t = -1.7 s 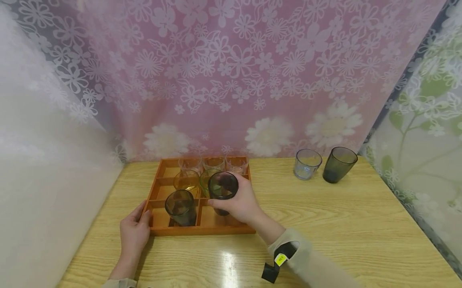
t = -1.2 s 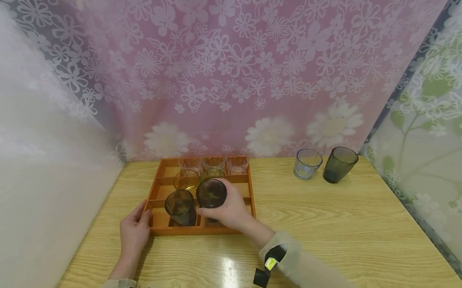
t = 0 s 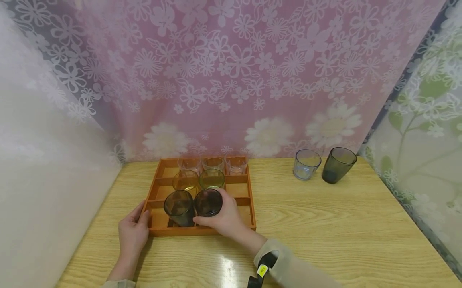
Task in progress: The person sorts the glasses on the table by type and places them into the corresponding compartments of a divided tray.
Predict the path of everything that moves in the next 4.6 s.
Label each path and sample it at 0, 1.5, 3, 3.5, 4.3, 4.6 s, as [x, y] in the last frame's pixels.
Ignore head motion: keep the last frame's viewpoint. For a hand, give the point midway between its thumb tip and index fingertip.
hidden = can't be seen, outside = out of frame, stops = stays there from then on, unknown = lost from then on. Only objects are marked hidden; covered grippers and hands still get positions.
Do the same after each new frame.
short clear blue glass: [306, 164] [306, 164] [307, 163] [306, 162] [302, 162] [294, 164]
right hand: [204, 205] [257, 190] [314, 164] [308, 155] [302, 155] [294, 157]

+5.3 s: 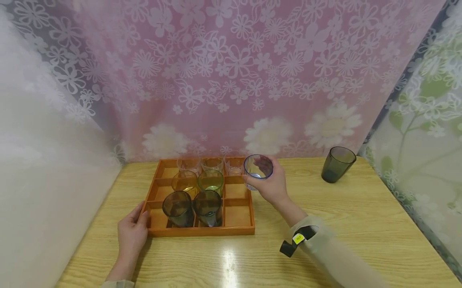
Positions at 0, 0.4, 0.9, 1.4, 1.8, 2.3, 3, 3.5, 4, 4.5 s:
short clear blue glass: [258, 172] [245, 174] [239, 178] [237, 183] stops
right hand: [256, 166] [243, 169] [237, 173] [237, 178] [238, 179] [243, 179] [278, 174] [317, 176] [342, 175] [345, 163]

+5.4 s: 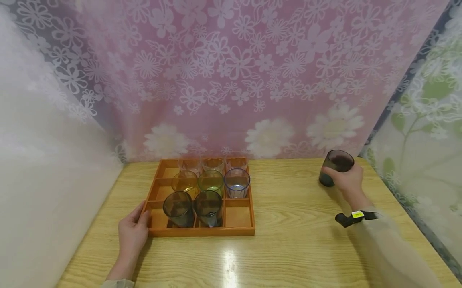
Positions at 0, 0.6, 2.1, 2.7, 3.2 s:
tall dark gray glass: [336, 168] [316, 176] [242, 200] [239, 208] [237, 210]
right hand: [334, 162] [312, 172] [237, 197] [233, 206] [232, 208]

